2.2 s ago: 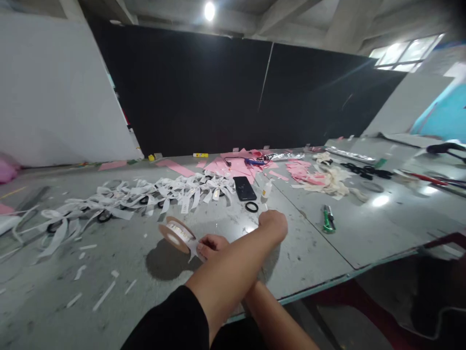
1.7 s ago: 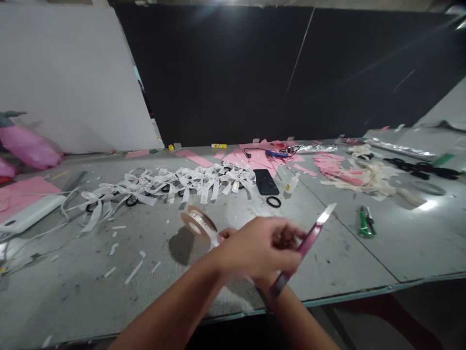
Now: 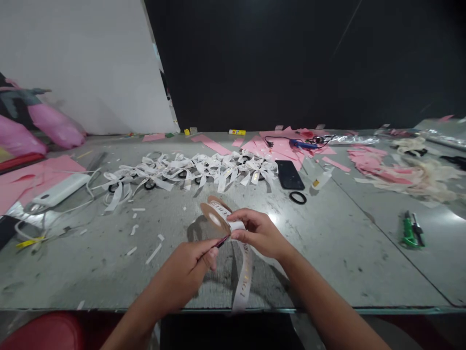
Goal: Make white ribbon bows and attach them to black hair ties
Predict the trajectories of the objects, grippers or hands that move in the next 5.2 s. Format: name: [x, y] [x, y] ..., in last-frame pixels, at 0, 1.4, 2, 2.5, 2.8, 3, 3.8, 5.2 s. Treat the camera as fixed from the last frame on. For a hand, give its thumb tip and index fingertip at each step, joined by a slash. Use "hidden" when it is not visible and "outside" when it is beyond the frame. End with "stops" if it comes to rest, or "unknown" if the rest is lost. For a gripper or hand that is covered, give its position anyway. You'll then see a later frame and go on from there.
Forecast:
pink-handled utility knife: [219, 242] [181, 202] [181, 205] [187, 210] [185, 208] [187, 207] [184, 207] [184, 215]
brown cardboard ribbon spool: [218, 214] [207, 215] [209, 217] [210, 218] [209, 217] [208, 217] [209, 219] [206, 221]
white printed ribbon strip: [244, 272] [211, 249] [215, 255] [222, 254] [221, 253] [219, 251] [216, 250] [214, 250]
left hand: [217, 249]/[221, 264] [178, 204]/[178, 229] [180, 209]/[172, 235] [185, 213]/[175, 240] [183, 212]/[175, 238] [183, 210]/[175, 235] [181, 209]/[176, 232] [182, 215]/[194, 223]
right hand: [229, 235]/[226, 222] [199, 200]/[199, 200] [203, 202]/[197, 183] [199, 202]/[193, 194] [198, 199]/[200, 201] [198, 197]/[206, 203] [196, 194]/[204, 210] [194, 200]/[205, 216]

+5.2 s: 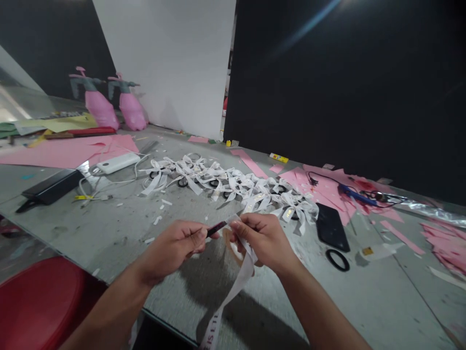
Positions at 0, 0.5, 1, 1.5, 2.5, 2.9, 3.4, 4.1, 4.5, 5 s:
pink-handled utility knife: [213, 229] [211, 231] [211, 232] [210, 233] [209, 233] [209, 234] [209, 233] [209, 233] [191, 212] [155, 214]
white printed ribbon strip: [236, 287] [233, 290] [235, 291] [234, 292] [235, 293] [234, 293] [233, 295] [233, 294] [232, 293] [227, 299]
left hand: [213, 230]/[218, 241] [213, 231]/[217, 243] [209, 233]/[212, 243] [211, 233]/[214, 242] [207, 235]/[211, 245] [210, 232]/[214, 243] [210, 233]/[214, 244] [210, 233]/[214, 245] [186, 218]/[194, 222] [151, 219]/[155, 217]
right hand: [230, 221]/[233, 240] [226, 224]/[230, 243] [229, 223]/[231, 242] [229, 224]/[232, 244] [228, 223]/[231, 243] [227, 226]/[229, 245] [225, 228]/[227, 247] [225, 228]/[226, 246] [226, 222]/[228, 241] [232, 219]/[229, 223]

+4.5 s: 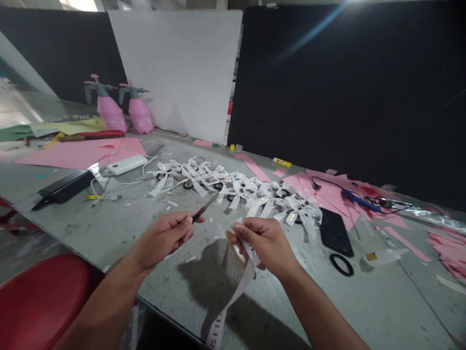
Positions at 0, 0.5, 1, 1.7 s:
pink-handled utility knife: [200, 212] [162, 214] [147, 229] [147, 229]
brown cardboard ribbon spool: [240, 249] [242, 254] [246, 255] [173, 231]
white printed ribbon strip: [239, 290] [234, 296] [225, 309] [278, 317]
left hand: [194, 218]/[201, 223] [158, 219]/[161, 218] [233, 251]/[246, 221] [170, 218]/[169, 222]
right hand: [233, 223]/[234, 241] [239, 219]/[235, 223] [263, 229]/[263, 229] [282, 248]/[281, 247]

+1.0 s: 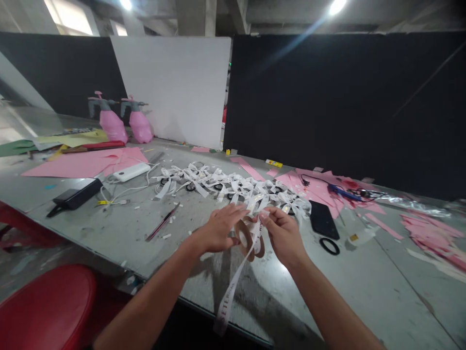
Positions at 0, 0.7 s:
brown cardboard ribbon spool: [248, 239] [182, 227]
white printed ribbon strip: [234, 279] [279, 291]
left hand: [237, 239]/[246, 212] [179, 216]/[178, 220]
right hand: [260, 213]/[261, 215] [278, 232]/[278, 234]

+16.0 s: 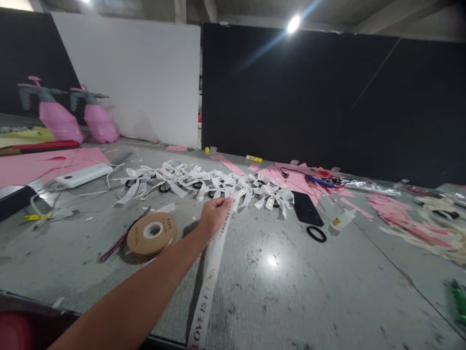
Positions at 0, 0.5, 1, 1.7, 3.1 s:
white printed ribbon strip: [210, 274] [212, 275] [221, 273] [277, 260] [262, 273]
left hand: [234, 198]/[233, 209] [234, 199]/[230, 212] [238, 200]/[233, 213] [234, 204]/[230, 193] [253, 218]/[257, 219]

